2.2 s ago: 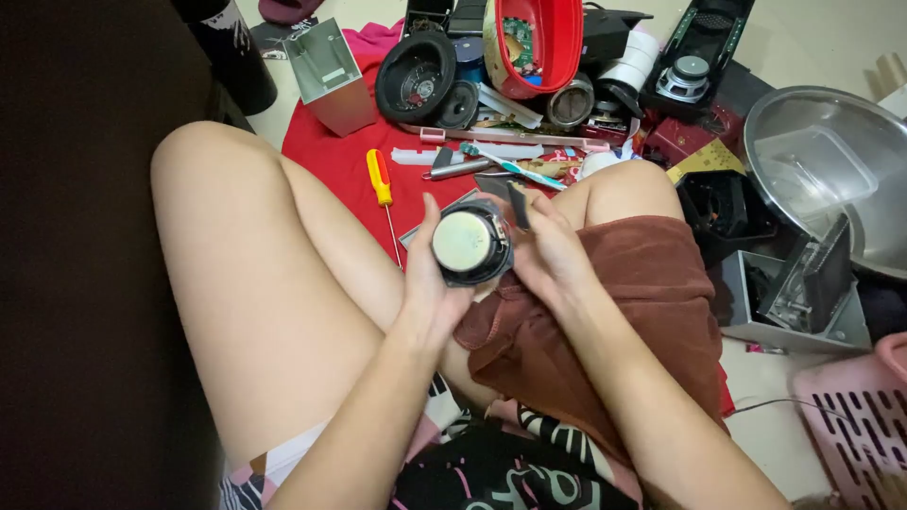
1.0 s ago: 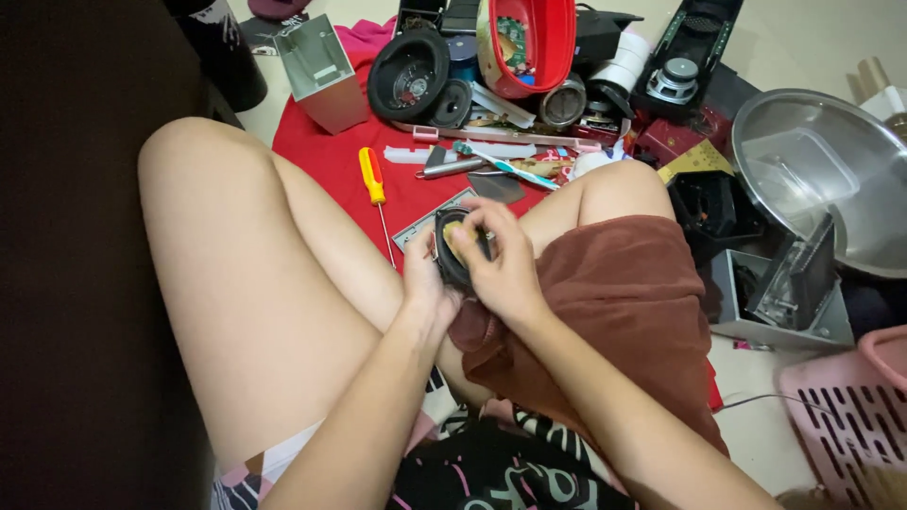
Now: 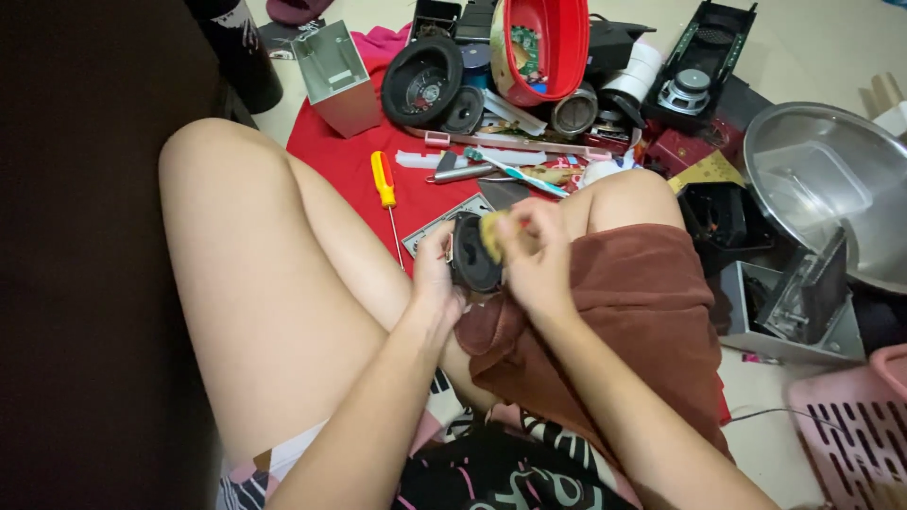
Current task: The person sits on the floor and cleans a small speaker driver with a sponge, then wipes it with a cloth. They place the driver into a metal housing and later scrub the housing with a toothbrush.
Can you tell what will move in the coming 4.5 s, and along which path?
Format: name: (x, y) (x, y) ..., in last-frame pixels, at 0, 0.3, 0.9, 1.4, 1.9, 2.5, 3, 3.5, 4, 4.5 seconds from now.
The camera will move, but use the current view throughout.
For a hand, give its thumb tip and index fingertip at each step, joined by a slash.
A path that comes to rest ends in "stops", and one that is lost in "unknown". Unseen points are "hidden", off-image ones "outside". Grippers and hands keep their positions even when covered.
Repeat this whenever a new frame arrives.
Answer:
small black speaker driver: (475, 254) (478, 246) (478, 253) (486, 269) (484, 253) (477, 251) (461, 235) (463, 236) (455, 230) (456, 233)
small yellow sponge: (492, 235) (457, 248) (453, 271) (478, 230) (459, 254) (482, 229) (466, 255) (470, 243) (464, 252) (461, 250)
left hand: (460, 224)/(469, 227) (454, 216)/(466, 222) (458, 218)/(462, 226) (469, 241)/(489, 240) (471, 220)/(478, 230) (475, 209)/(471, 219) (452, 207)/(458, 213) (462, 192)/(471, 204) (449, 184)/(463, 199) (454, 195)/(461, 205)
right hand: (499, 222)/(506, 227) (457, 232)/(470, 238) (450, 251)/(466, 258) (489, 211)/(503, 224) (463, 233)/(477, 246) (497, 214)/(503, 225) (464, 238)/(474, 252) (475, 229)/(486, 242) (471, 241)/(481, 253) (473, 233)/(479, 249)

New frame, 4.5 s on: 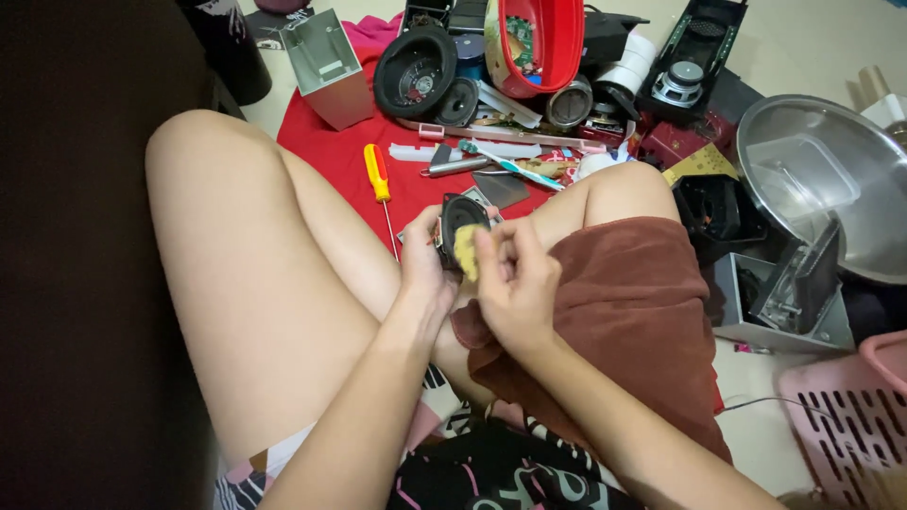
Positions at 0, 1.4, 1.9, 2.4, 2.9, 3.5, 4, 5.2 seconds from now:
small black speaker driver: (461, 232) (486, 259) (490, 257) (469, 241) (487, 253) (497, 266) (486, 254) (478, 266)
small yellow sponge: (466, 249) (506, 218) (510, 215) (505, 210) (509, 229) (530, 230) (514, 230) (495, 251)
left hand: (459, 194)/(466, 204) (478, 223)/(483, 226) (479, 225)/(483, 231) (455, 206)/(468, 211) (467, 225)/(486, 247) (487, 234)/(494, 262) (476, 230)/(485, 257) (472, 225)/(490, 247)
right hand: (479, 233)/(484, 249) (511, 198)/(518, 213) (513, 196)/(529, 214) (503, 210)/(512, 220) (513, 224)/(523, 225) (506, 217)/(517, 216) (494, 216)/(506, 214) (465, 239)/(479, 248)

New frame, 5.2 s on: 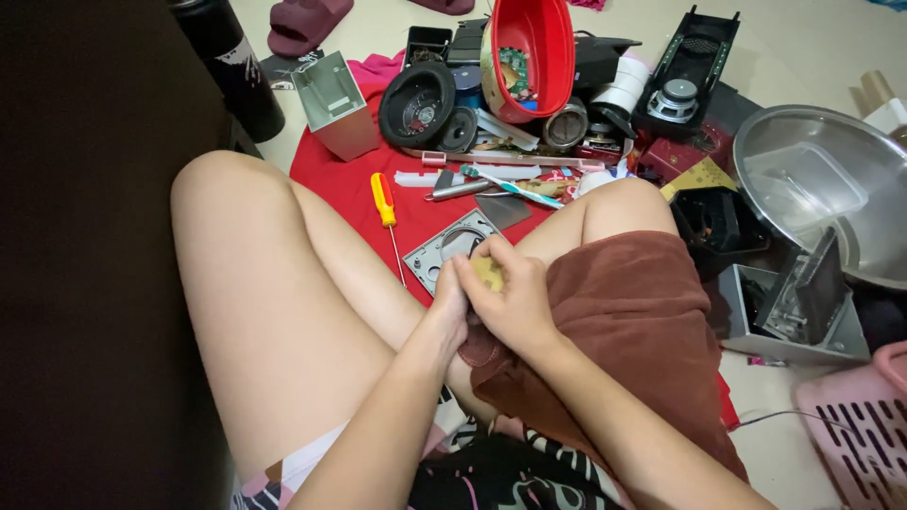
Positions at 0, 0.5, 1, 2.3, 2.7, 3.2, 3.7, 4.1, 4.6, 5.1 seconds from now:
small yellow sponge: (486, 272) (495, 258) (486, 272) (494, 270) (501, 267) (487, 261) (487, 255) (485, 258) (481, 257) (476, 287)
right hand: (456, 262)/(470, 270) (467, 245)/(484, 257) (458, 261)/(476, 276) (469, 257)/(486, 272) (480, 252)/(495, 271) (471, 261)/(474, 251) (473, 252)/(486, 238) (470, 257)/(480, 241) (470, 255)/(482, 239) (465, 282)/(475, 267)

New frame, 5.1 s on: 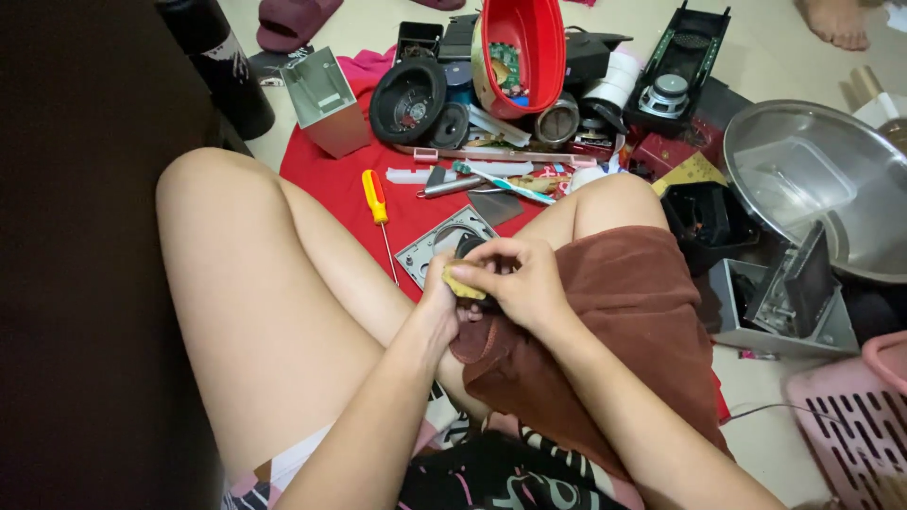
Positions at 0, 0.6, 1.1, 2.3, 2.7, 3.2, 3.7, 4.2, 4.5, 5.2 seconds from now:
small black speaker driver: (476, 272) (483, 276) (482, 279) (484, 274) (462, 257) (479, 270) stops
small yellow sponge: (462, 282) (477, 254) (472, 266) (486, 252) (493, 253) (489, 246) (484, 247) (475, 259) (471, 264) (480, 248)
right hand: (451, 277)/(462, 261) (468, 248)/(479, 237) (462, 256)/(473, 244) (479, 243)/(490, 236) (494, 243)/(504, 241) (487, 232)/(497, 229) (478, 237)/(489, 231) (469, 248)/(479, 240) (464, 253)/(474, 243) (476, 242)/(486, 233)

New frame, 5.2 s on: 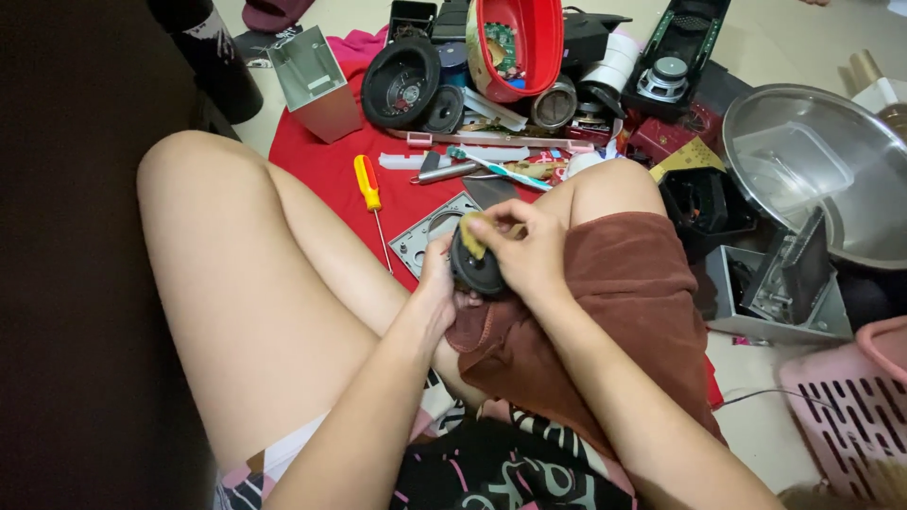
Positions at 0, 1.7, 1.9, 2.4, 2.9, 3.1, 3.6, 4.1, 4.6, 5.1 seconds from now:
small yellow sponge: (473, 234) (476, 234) (471, 238) (467, 241) (479, 231) (471, 239) (469, 240) (469, 235) (462, 243) (455, 241)
right hand: (470, 228)/(480, 218) (475, 231)/(484, 225) (475, 231)/(482, 225) (467, 233)/(476, 226) (478, 229)/(487, 222) (469, 232)/(477, 227) (469, 230)/(477, 226) (469, 230)/(477, 223) (464, 232)/(471, 223) (451, 233)/(462, 221)

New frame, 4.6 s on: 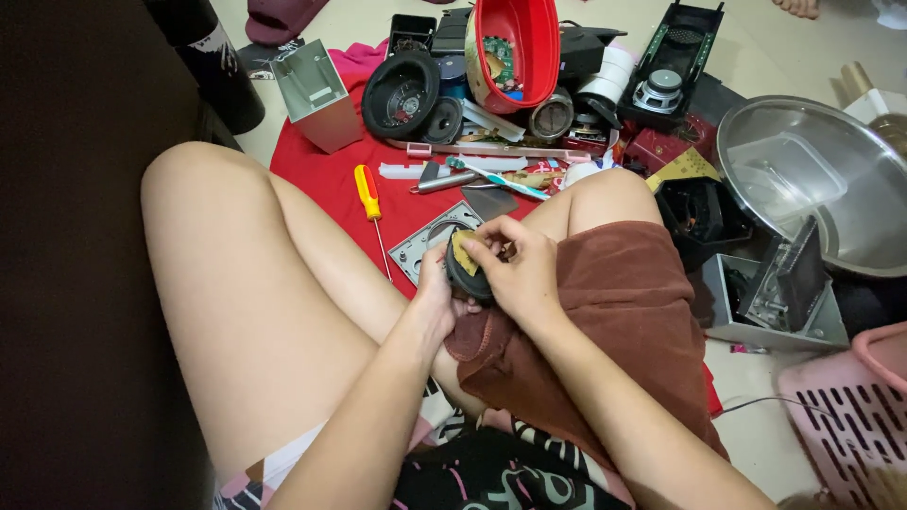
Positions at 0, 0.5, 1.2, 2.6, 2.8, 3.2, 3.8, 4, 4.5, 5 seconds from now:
small black speaker driver: (469, 269) (474, 267) (451, 247) (473, 261) (436, 243) (445, 246) (473, 256) (468, 253) (490, 277) (459, 247)
small yellow sponge: (463, 252) (456, 250) (456, 266) (487, 237) (456, 259) (462, 261) (504, 211) (432, 264) (484, 236) (483, 229)
left hand: (456, 233)/(470, 261) (450, 233)/(467, 256) (428, 222)/(445, 234) (442, 229)/(466, 245) (437, 228)/(464, 240) (457, 226)/(477, 241) (458, 226)/(466, 241) (450, 240)/(467, 252) (476, 238)/(489, 259) (437, 230)/(451, 236)
right hand: (465, 241)/(471, 232) (453, 242)/(464, 230) (448, 259)/(460, 253) (481, 223)/(492, 223) (450, 248)/(463, 244) (458, 250)/(469, 249) (495, 199)/(507, 201) (427, 240)/(442, 239) (486, 226)/(489, 221) (473, 219)/(483, 212)

